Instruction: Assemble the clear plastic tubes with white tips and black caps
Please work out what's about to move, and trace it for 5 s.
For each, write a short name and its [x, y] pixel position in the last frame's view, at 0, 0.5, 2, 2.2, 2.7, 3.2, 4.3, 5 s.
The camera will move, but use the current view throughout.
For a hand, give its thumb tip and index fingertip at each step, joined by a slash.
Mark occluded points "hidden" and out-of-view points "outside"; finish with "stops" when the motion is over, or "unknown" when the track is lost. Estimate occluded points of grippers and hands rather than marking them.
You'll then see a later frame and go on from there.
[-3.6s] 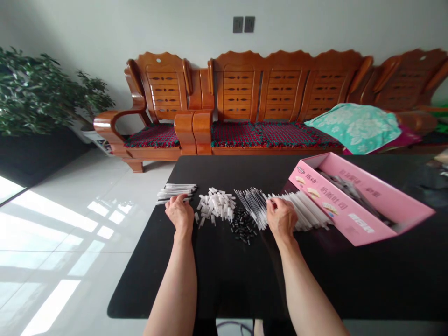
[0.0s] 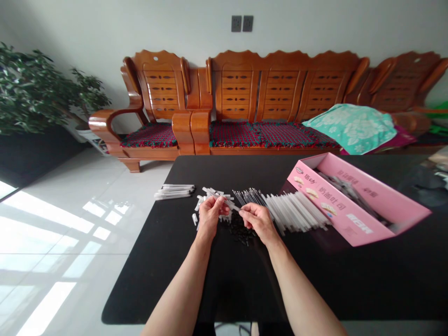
clear plastic pen tube: [227, 203] [227, 203] [220, 199] [231, 207] [235, 210] stops
small white cap: hidden hidden [204, 189] [210, 192] [224, 199] stops
left hand: [225, 197]/[226, 201] [224, 196]/[225, 201] [224, 197]/[227, 198] [236, 204]/[238, 205] [229, 202]/[231, 200] [226, 198]/[228, 199] stops
right hand: [240, 211]/[239, 214] [241, 212]/[242, 214] [253, 206]/[254, 213] [239, 211]/[236, 211] [240, 212]/[234, 221] [237, 213]/[236, 224] stops

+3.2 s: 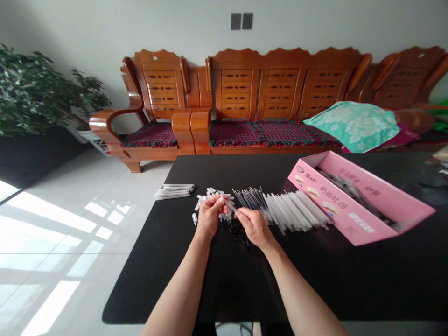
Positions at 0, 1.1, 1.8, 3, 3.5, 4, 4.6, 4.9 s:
clear plastic pen tube: [234, 210] [234, 210] [234, 210] [234, 211] [234, 210] [236, 211] [274, 199] [306, 201]
left hand: [225, 198]/[228, 199] [224, 197]/[226, 198] [226, 198]/[228, 199] [225, 196]/[226, 199] [226, 196]/[226, 198] [224, 196]/[226, 198] [231, 201]/[228, 200] [237, 206]/[235, 205]
right hand: [236, 213]/[236, 223] [235, 213]/[239, 224] [234, 212]/[236, 223] [233, 213]/[234, 220] [235, 213]/[236, 220] [237, 213]/[237, 225] [273, 199]/[272, 198] [296, 202]/[296, 201]

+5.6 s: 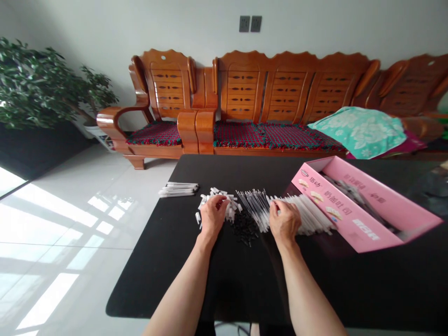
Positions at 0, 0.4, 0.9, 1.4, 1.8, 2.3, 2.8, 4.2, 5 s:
clear plastic pen tube: [176, 195] [176, 195] [176, 195] [176, 199] [178, 207] [233, 204] [232, 198] [238, 203] [237, 202]
small white cap: hidden hidden hidden [162, 203] [164, 217] hidden hidden hidden hidden
left hand: [227, 200]/[226, 200] [212, 197]/[213, 195] [188, 200]/[188, 194] [190, 199]/[188, 192] [190, 198]/[191, 198] [243, 207]/[248, 207] [230, 193]/[232, 197] stops
right hand: [274, 202]/[272, 202] [274, 202]/[273, 204] [274, 203]/[273, 204] [273, 203]/[272, 205] [273, 203]/[272, 204] [251, 206]/[248, 216] [246, 205]/[244, 209] [250, 205]/[248, 213] [251, 202]/[248, 212]

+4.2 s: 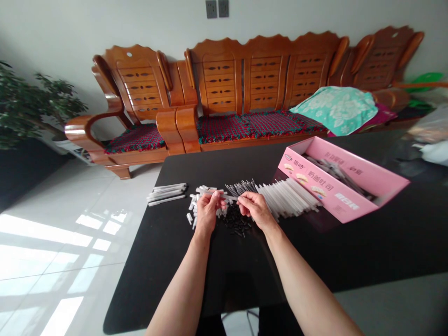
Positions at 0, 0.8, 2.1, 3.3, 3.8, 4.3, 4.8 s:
clear plastic pen tube: [225, 197] [224, 197] [224, 198] [223, 197] [204, 193] [188, 193] [198, 193]
thin black ink refill: hidden hidden hidden hidden [231, 199] [227, 197] [260, 188]
left hand: [219, 192]/[223, 194] [218, 191]/[222, 193] [217, 191]/[221, 193] [220, 192]/[222, 194] [209, 189]/[212, 192] [195, 188]/[200, 192] [202, 189]/[207, 193]
right hand: [239, 197]/[239, 205] [240, 194]/[238, 205] [238, 198]/[238, 205] [237, 200]/[238, 206] [239, 204]/[240, 206] [240, 201]/[240, 207] [266, 192]/[266, 199]

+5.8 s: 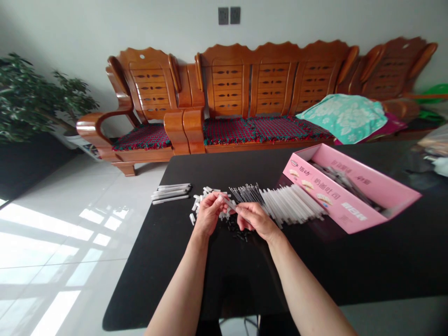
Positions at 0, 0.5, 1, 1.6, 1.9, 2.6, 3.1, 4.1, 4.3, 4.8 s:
clear plastic pen tube: [235, 207] [239, 205] [281, 195] hidden hidden hidden hidden hidden hidden hidden
clear plastic pen tube: [171, 199] [171, 199] [171, 199] [171, 199] [168, 199] [192, 199] [228, 190] [224, 199] stops
small white cap: [222, 197] [206, 193] [227, 200] hidden hidden hidden hidden hidden hidden hidden
left hand: [223, 197]/[225, 197] [209, 191]/[210, 194] [231, 201]/[228, 201] [209, 195]/[211, 194] [181, 201]/[183, 194] [208, 194]/[209, 194] [224, 195]/[221, 192] [220, 193]/[222, 198] stops
right hand: [237, 208]/[232, 217] [238, 206]/[239, 215] [279, 195]/[277, 197] [279, 194]/[278, 196] [273, 194]/[272, 196] [254, 197]/[252, 200] [248, 195]/[245, 203] [237, 205]/[237, 212] [239, 202]/[237, 212] [239, 203]/[239, 213]

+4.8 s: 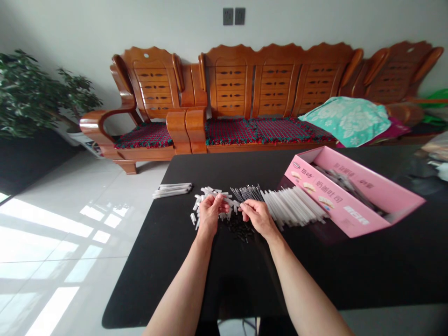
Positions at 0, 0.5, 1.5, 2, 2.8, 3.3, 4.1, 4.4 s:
clear plastic pen tube: [227, 201] [227, 200] [227, 200] [226, 200] [212, 195] [186, 193] [231, 202] [237, 206]
left hand: [224, 193]/[225, 198] [224, 194]/[225, 198] [223, 194]/[225, 198] [223, 194]/[225, 199] [216, 192]/[218, 196] [187, 189]/[191, 192] [224, 195]/[227, 189] [227, 197]/[231, 197]
right hand: [241, 204]/[241, 214] [240, 206]/[240, 213] [239, 207]/[239, 210] [239, 207]/[240, 211] [242, 206]/[242, 208] [253, 202]/[253, 207] [240, 209]/[238, 216] [240, 208]/[237, 220]

